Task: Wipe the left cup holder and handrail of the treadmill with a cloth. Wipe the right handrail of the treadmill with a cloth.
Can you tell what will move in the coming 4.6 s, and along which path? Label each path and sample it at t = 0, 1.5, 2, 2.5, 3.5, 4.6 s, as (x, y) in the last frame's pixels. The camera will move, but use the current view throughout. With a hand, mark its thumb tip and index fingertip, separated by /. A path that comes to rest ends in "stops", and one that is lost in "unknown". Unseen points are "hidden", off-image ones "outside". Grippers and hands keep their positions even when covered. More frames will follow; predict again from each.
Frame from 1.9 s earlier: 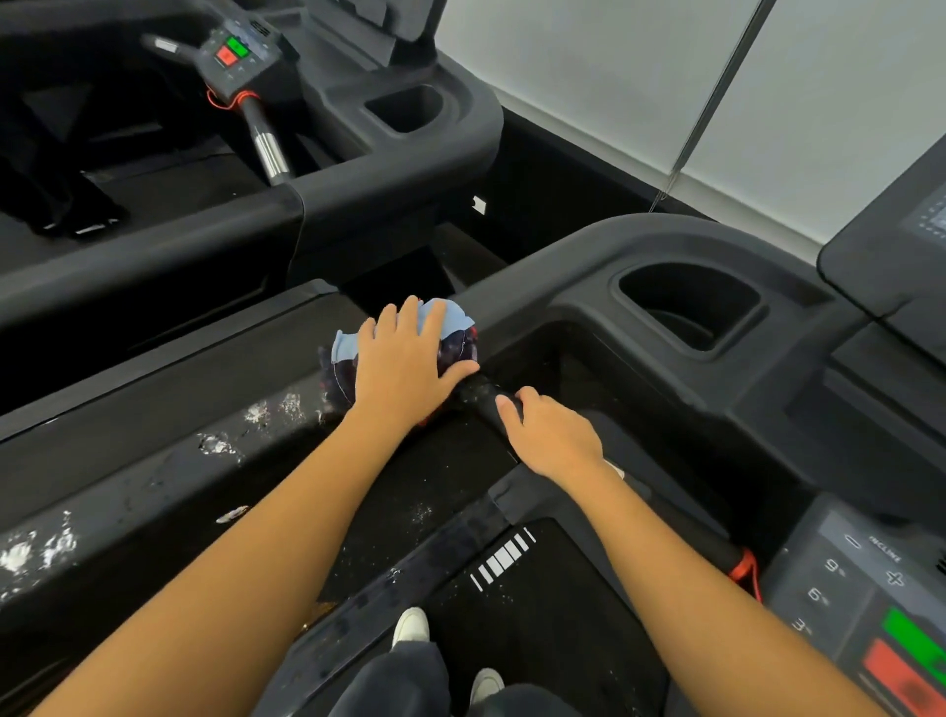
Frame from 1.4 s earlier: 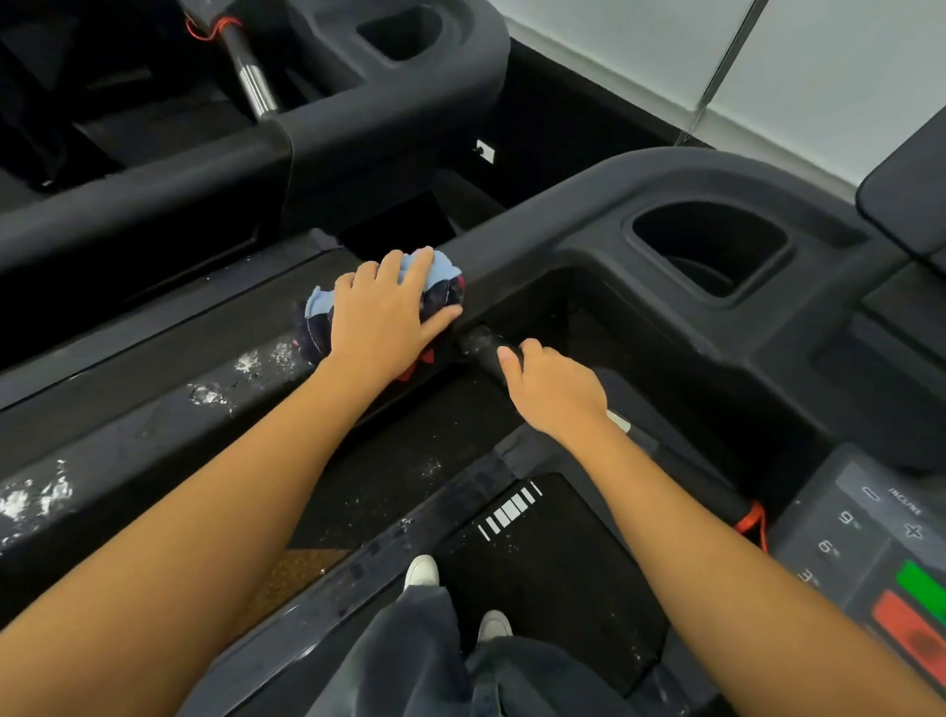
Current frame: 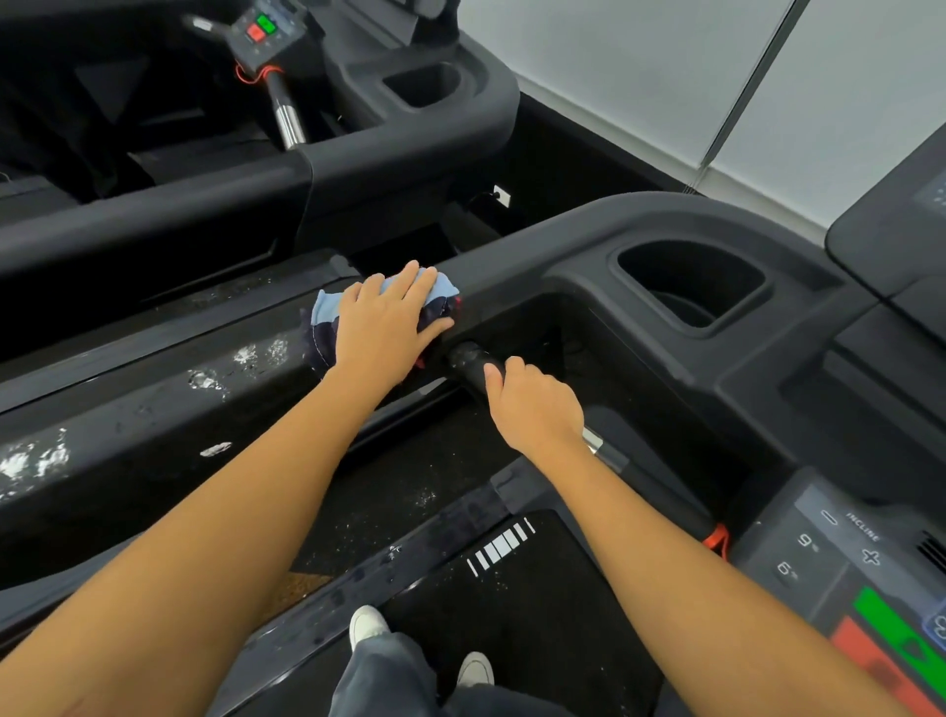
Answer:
red, blue and pink patchwork cloth: (381, 313) (351, 328) (332, 344) (320, 348) (369, 380) (323, 355)
left hand: (444, 317)/(426, 266) (412, 297)/(369, 300) (398, 342)/(359, 305) (385, 342)/(350, 311) (337, 300)/(376, 308) (180, 468)/(128, 399)
right hand: (492, 363)/(512, 378) (493, 363)/(512, 375) (493, 363)/(513, 374) (493, 363)/(511, 377) (406, 343)/(395, 320) (253, 353)/(271, 318)

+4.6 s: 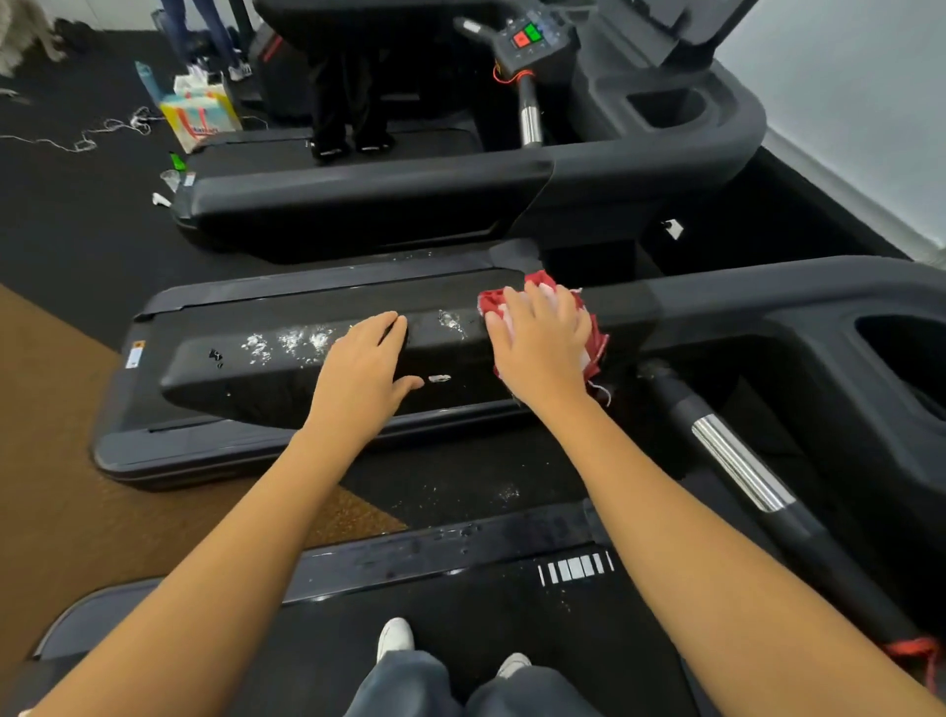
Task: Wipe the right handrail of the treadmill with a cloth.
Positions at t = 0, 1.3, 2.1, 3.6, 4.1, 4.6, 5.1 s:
red, blue and pink patchwork cloth: (544, 328) (470, 325) (532, 338) (417, 375) (370, 331) (384, 329) (344, 333)
left hand: (414, 382)/(396, 317) (412, 375)/(399, 320) (413, 372)/(399, 317) (426, 355)/(431, 365) (347, 317)/(335, 260) (422, 337)/(418, 324) (386, 337)/(393, 320)
right hand: (496, 310)/(510, 286) (422, 324)/(429, 299) (500, 336)/(503, 308) (444, 323)/(404, 320) (478, 305)/(484, 286) stops

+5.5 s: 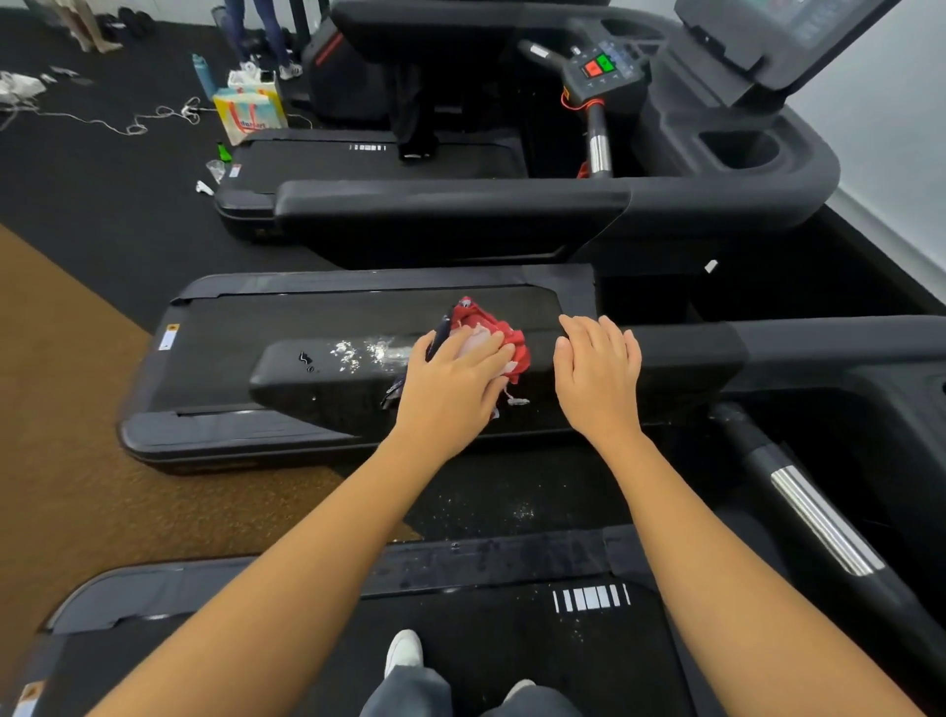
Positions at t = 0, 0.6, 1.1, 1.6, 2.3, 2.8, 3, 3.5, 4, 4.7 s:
red, blue and pink patchwork cloth: (464, 349) (439, 349) (351, 359) (345, 353) (223, 396) (346, 339) (404, 335) (449, 338) (388, 359) (282, 365)
left hand: (498, 377)/(500, 355) (471, 371)/(474, 352) (396, 358)/(386, 338) (377, 362)/(372, 337) (197, 362)/(199, 362) (318, 300)/(362, 304) (358, 318)/(391, 295) (253, 322)/(275, 312) (269, 339)/(287, 322) (227, 322)/(301, 334)
right hand: (568, 339)/(566, 317) (568, 339)/(566, 318) (567, 338)/(568, 317) (565, 339)/(567, 318) (562, 336)/(564, 313) (323, 369)/(350, 305) (359, 339)/(380, 310) (434, 342)/(450, 321) (388, 391)/(396, 343) (277, 394)/(287, 336)

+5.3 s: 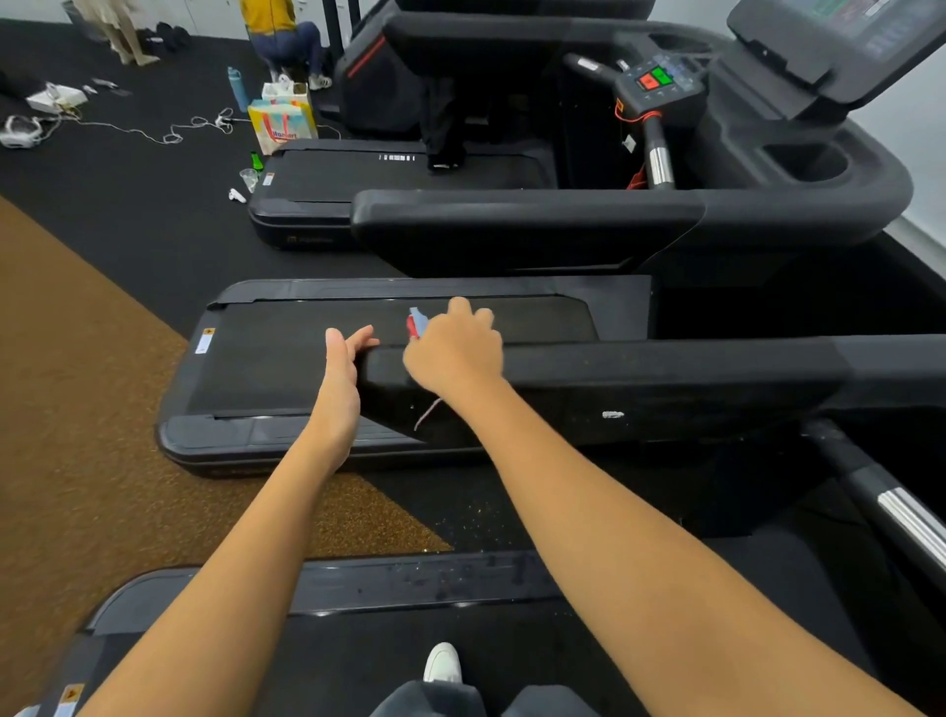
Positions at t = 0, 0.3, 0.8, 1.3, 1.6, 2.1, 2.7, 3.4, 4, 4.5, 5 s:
red, blue and pink patchwork cloth: (423, 328) (432, 341) (674, 345) (398, 435) (494, 408) (573, 425) (613, 429) (571, 433) (594, 454) (794, 416) (648, 425)
left hand: (334, 330)/(378, 324) (330, 330)/(379, 325) (345, 331)/(387, 330) (370, 318)/(415, 342) (368, 319)/(412, 341) (577, 336)/(582, 338) (582, 344)/(588, 332) (582, 346)/(585, 334) (582, 346)/(587, 333) (587, 352)/(588, 336) (592, 358)/(589, 337)
right hand: (411, 336)/(438, 319) (419, 346)/(440, 328) (664, 349)/(686, 340) (415, 456)/(387, 406) (486, 450)/(509, 382) (552, 468)/(584, 396) (581, 444)/(646, 400) (536, 451)/(600, 407) (595, 438)/(599, 437) (792, 403)/(809, 409) (617, 424)/(675, 411)

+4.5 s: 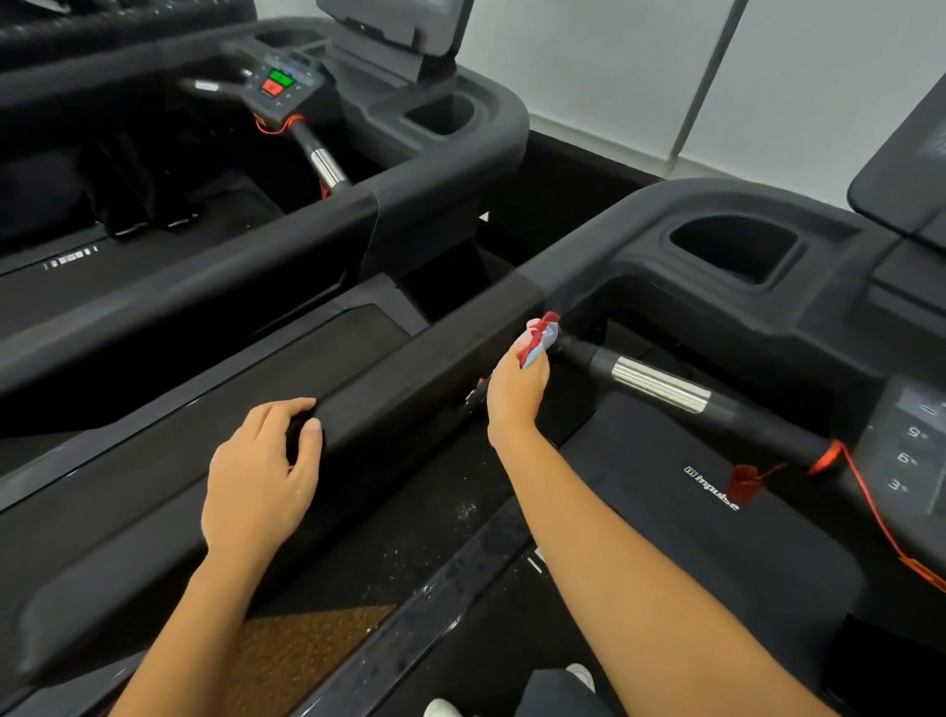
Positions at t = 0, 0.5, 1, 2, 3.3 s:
red, blue and pink patchwork cloth: (529, 349) (420, 439) (432, 462) (712, 396) (698, 397)
left hand: (313, 418)/(310, 397) (323, 420)/(313, 397) (344, 403)/(344, 388) (677, 385)/(676, 382) (681, 435)/(692, 366)
right hand: (519, 342)/(537, 334) (391, 461)/(437, 409) (430, 434)/(423, 430) (769, 358)/(750, 373) (705, 431)/(733, 364)

